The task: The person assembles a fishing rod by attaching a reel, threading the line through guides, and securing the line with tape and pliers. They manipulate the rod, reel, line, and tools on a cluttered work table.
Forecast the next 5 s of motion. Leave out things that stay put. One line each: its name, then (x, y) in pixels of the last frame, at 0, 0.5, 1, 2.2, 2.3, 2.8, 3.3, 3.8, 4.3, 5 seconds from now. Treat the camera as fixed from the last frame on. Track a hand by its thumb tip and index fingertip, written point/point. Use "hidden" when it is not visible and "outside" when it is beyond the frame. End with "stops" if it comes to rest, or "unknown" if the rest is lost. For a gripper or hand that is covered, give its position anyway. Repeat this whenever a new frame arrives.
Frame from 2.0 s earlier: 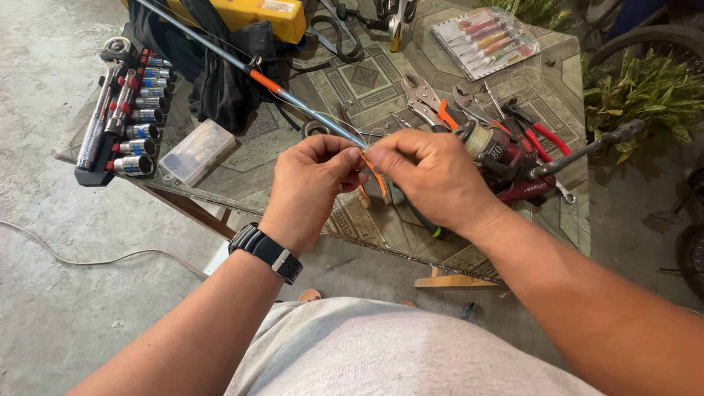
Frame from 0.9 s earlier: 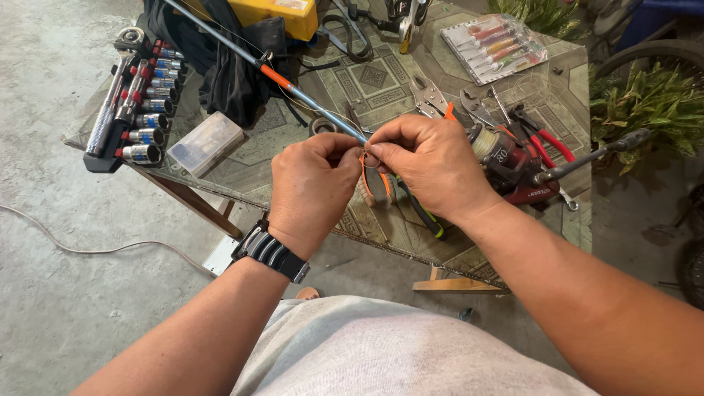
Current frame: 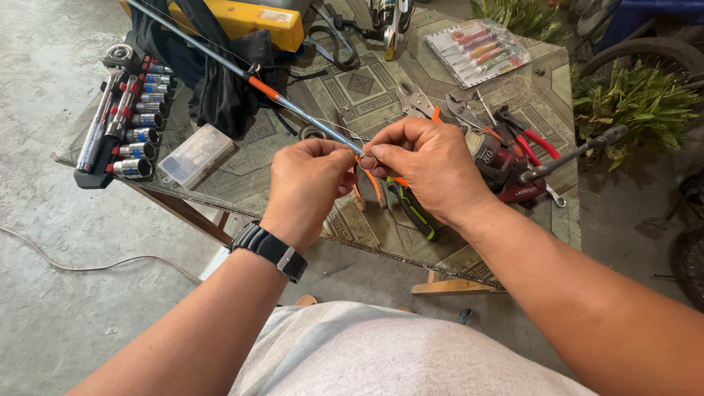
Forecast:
thin fishing line: (361, 155) (363, 152) (362, 152) (362, 152) (361, 153) (370, 144) (391, 149) (387, 141) (389, 147) (404, 163)
left hand: (347, 152)/(352, 157) (357, 149)/(362, 151) (358, 152)/(366, 160) (354, 150)/(359, 153) (352, 150)/(357, 154) (344, 145)/(356, 148) (374, 146)/(378, 148) (380, 137)/(382, 139) (375, 139)/(377, 137) (405, 165)/(403, 161)
right hand: (378, 147)/(370, 147) (376, 150)/(369, 148) (373, 149)/(366, 147) (367, 157)/(366, 154) (369, 154)/(369, 153) (398, 144)/(397, 146) (424, 127)/(424, 128) (398, 167)/(407, 138) (403, 159)/(396, 158) (411, 163)/(408, 170)

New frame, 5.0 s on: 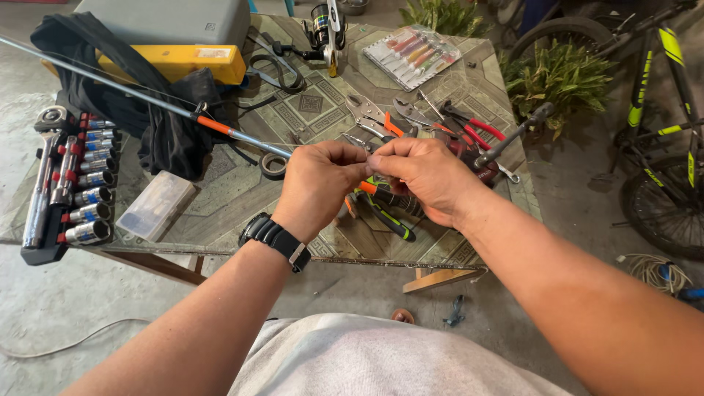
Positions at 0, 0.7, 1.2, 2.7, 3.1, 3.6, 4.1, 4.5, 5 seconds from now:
blue and orange fishing rod with red reel: (376, 191) (376, 191) (376, 191) (376, 191) (366, 196) (363, 174) (403, 90) (435, 70) (427, 69)
thin fishing line: (368, 163) (362, 150) (359, 142) hidden hidden hidden hidden hidden hidden
left hand: (370, 165)/(367, 162) (345, 152)/(349, 158) (303, 119)/(314, 126) (336, 180)/(340, 176) (301, 171)/(320, 175) (276, 152)/(300, 157) (341, 93)/(350, 87) (342, 103)/(356, 106) outside
right hand: (375, 161)/(374, 169) (379, 146)/(382, 172) (400, 156)/(400, 166) (301, 192)/(302, 180) (392, 228)/(387, 193) (392, 202)/(395, 179) (413, 132)/(420, 105) (428, 97)/(421, 97) (421, 103)/(413, 104)

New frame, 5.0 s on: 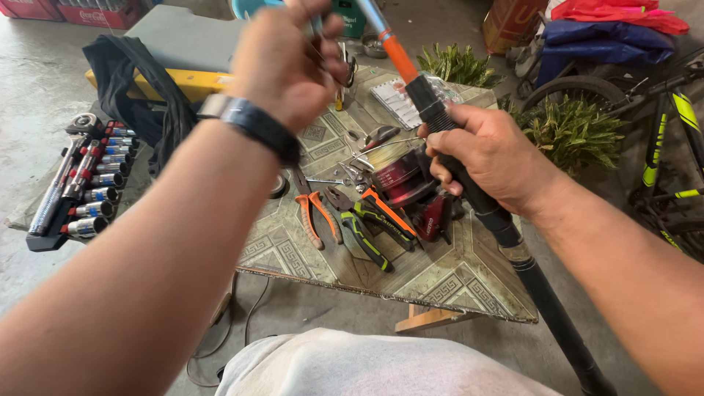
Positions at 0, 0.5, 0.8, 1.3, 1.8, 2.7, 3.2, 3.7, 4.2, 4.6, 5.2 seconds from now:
blue and orange fishing rod with red reel: (436, 114) (414, 123) (417, 145) (403, 144) (398, 142) (407, 137) (408, 140) (396, 148) (390, 165) (404, 168) (409, 162)
left hand: (305, 7)/(323, 6) (346, 73)/(363, 70) (304, 5)/(327, 3) (355, 157)/(335, 130) (379, 143)/(380, 140) (332, 14)/(341, 23) (332, 113)/(346, 153) (333, 83)/(365, 82) (320, 85)/(338, 95) (346, 84)/(359, 98) (327, 29)/(357, 84)
right hand: (431, 142)/(424, 143) (407, 174)/(408, 154) (404, 184)/(399, 165) (404, 188)/(398, 170) (403, 184)/(391, 165) (407, 174)/(392, 151) (412, 184)/(400, 163) (407, 185)/(383, 167) (389, 173)/(383, 164) (378, 175)/(389, 181) (390, 180)/(396, 184)

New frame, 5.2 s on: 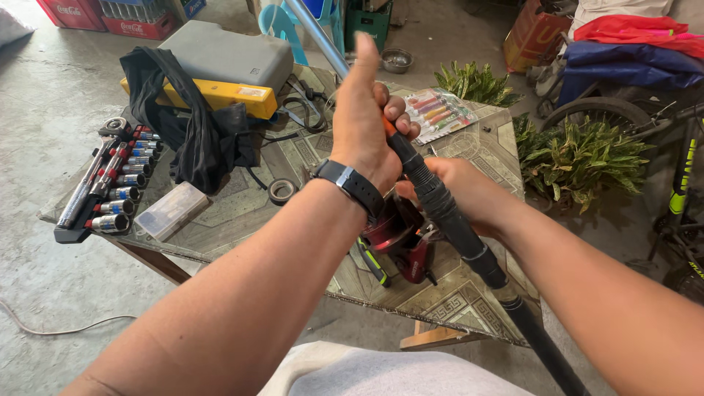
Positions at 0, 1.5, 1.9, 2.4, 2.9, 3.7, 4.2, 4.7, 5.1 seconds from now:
blue and orange fishing rod with red reel: (420, 174) (397, 177) (391, 181) (390, 175) (367, 172) (363, 165) (348, 184) (390, 192) (377, 192)
left hand: (346, 46)/(373, 97) (369, 53)/(369, 77) (366, 68)/(369, 91) (358, 52)/(345, 79) (336, 62)/(329, 73) (322, 71)/(323, 79) (315, 79)/(308, 88) (368, 75)/(355, 114) (342, 70)/(345, 100)
right hand: (402, 190)/(408, 195) (428, 222)/(443, 244) (425, 224)/(452, 242) (444, 249)/(423, 217) (435, 214)/(419, 224) (423, 196)/(421, 217) (422, 206)/(429, 228) (427, 228)/(427, 248) (431, 240)/(424, 238)

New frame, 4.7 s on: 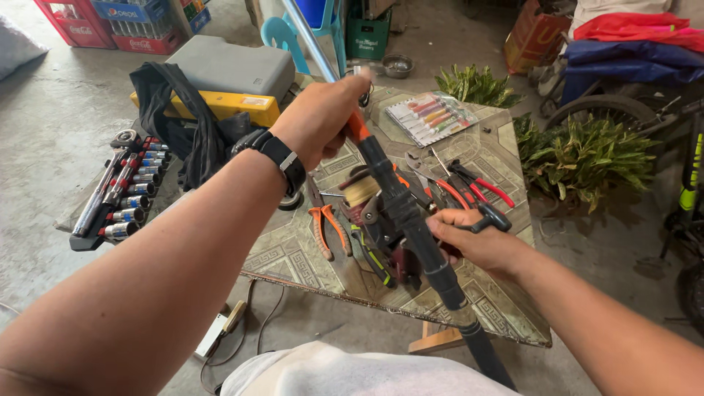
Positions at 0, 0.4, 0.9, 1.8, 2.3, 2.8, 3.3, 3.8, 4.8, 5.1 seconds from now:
blue and orange fishing rod with red reel: (392, 189) (379, 190) (393, 186) (413, 205) (408, 199) (410, 201) (401, 193) (408, 198) (435, 153) (448, 139)
left hand: (365, 75)/(355, 113) (341, 71)/(344, 101) (362, 55)/(354, 90) (389, 80)/(381, 112) (385, 73)/(376, 104) (391, 78)/(382, 107) (377, 75)/(367, 101) (380, 76)/(379, 104) (294, 42)/(308, 61) (290, 90)/(294, 96)
right hand: (430, 224)/(431, 244) (434, 236)/(428, 235) (422, 146)/(404, 164) (392, 179)/(379, 191) (405, 171)/(387, 191) (394, 197)/(392, 199) (413, 184)/(395, 192) (415, 155)/(388, 134) (411, 121)/(399, 131) (420, 90)/(404, 104)

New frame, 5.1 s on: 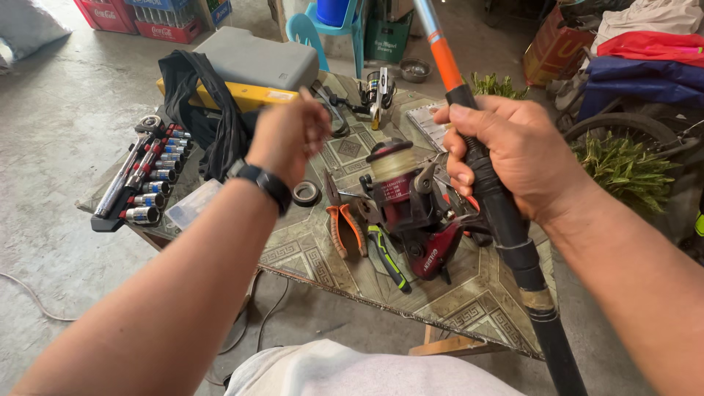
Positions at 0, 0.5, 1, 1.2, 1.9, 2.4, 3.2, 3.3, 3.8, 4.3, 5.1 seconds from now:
blue and orange fishing rod with red reel: (480, 163) (482, 159) (457, 154) (466, 159) (474, 161) (473, 157) (453, 154) (444, 146) (420, 122) (361, 109) (318, 118)
left hand: (317, 95)/(320, 101) (349, 162)/(372, 178) (428, 200)/(421, 209) (365, 191)/(364, 202) (339, 168)/(344, 169) (345, 171)/(344, 168) (389, 156)/(389, 175) (458, 181)/(440, 198) (442, 141)/(401, 118) (386, 102)/(366, 94) (336, 101)/(327, 99)
right hand: (458, 112)/(437, 122) (463, 102)/(440, 113) (440, 95)/(426, 111) (449, 94)/(430, 109) (456, 99)/(432, 113) (455, 98)/(432, 111) (432, 93)/(416, 108) (421, 87)/(412, 101) (402, 57)/(392, 73) (359, 51)/(353, 68) (403, 167)/(389, 160)

